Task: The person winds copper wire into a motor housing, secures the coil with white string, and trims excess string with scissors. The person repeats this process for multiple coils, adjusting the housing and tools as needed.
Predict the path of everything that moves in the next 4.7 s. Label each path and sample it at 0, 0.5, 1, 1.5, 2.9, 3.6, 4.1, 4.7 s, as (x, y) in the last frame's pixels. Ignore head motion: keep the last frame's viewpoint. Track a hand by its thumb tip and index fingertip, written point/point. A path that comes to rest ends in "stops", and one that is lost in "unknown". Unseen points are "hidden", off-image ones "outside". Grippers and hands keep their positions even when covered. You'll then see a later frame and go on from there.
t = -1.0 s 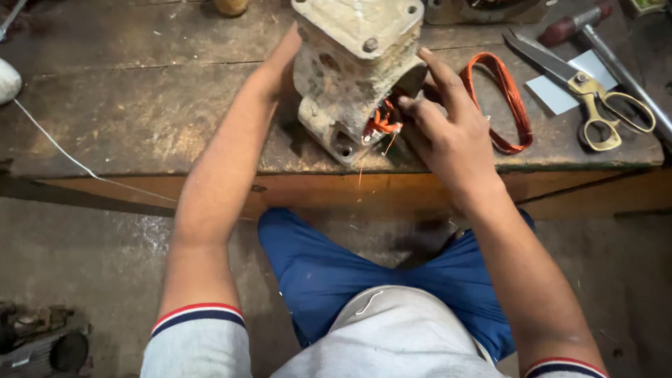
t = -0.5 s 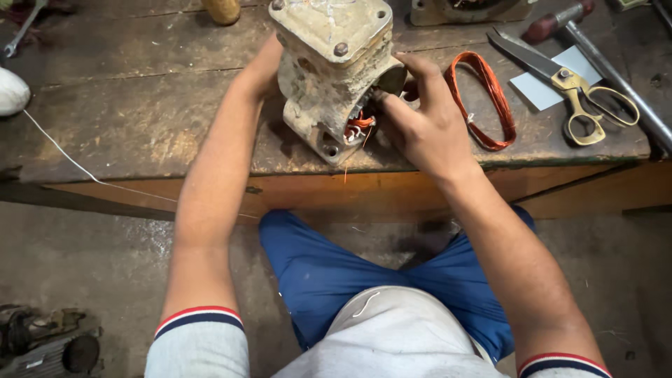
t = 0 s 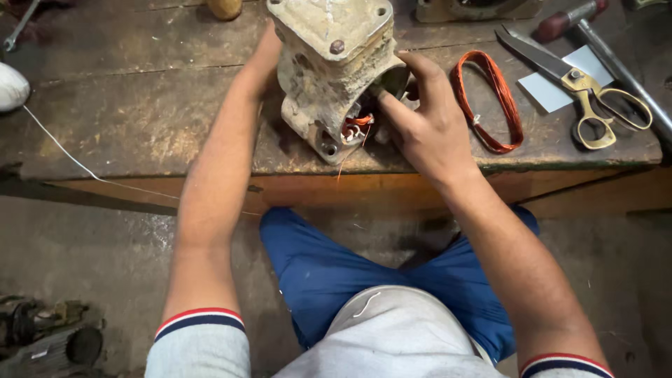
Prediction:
grey metal motor housing: (336, 73) (343, 74) (339, 68) (323, 85) stops
brass-handled scissors: (578, 82) (578, 82) (578, 82) (568, 103) (516, 237) (591, 184) (562, 95) (562, 95)
pale insulation paper sheet: (563, 81) (563, 81) (563, 81) (563, 81) (599, 185) (605, 102) stops
small insulation paper strip: hidden hidden hidden hidden hidden (573, 124) (489, 175) (401, 230)
left hand: (301, 12)/(324, 12) (299, 16)/(328, 24) (303, 14)/(330, 19) (425, 207)/(428, 188) (531, 182)/(530, 167) (567, 135)/(555, 128) (448, 263)/(451, 253) (388, 219)/(395, 219)
right hand: (388, 112)/(382, 95) (388, 129)/(384, 101) (382, 128)/(381, 98) (563, 162)/(577, 148) (474, 280)/(476, 273) (578, 216)/(587, 204) (469, 251)/(469, 238) (416, 226)/(416, 223)

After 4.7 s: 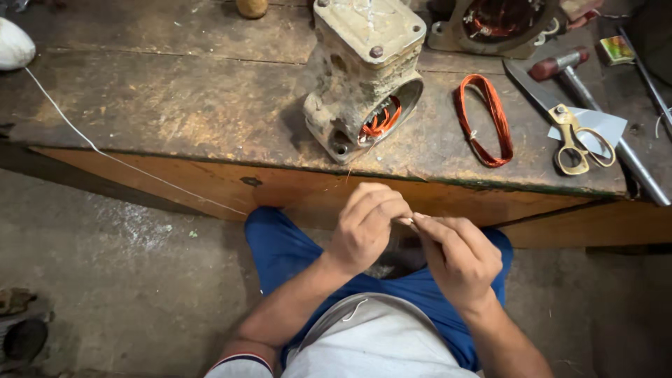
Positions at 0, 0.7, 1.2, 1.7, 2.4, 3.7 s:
grey metal motor housing: (363, 76) (363, 76) (363, 76) (363, 76) (352, 63) (369, 77)
small insulation paper strip: (406, 220) (391, 98) (393, 101) hidden hidden hidden
left hand: (395, 211)/(404, 208) (391, 197)/(384, 180) (401, 204)/(396, 189) (413, 218)/(413, 207) (372, 171)/(372, 160) (365, 170)/(360, 143)
right hand: (420, 220)/(422, 214) (402, 104)/(415, 114) (403, 115)/(403, 104) (405, 112)/(413, 97) (406, 83)/(408, 46) (380, 150)/(379, 131)

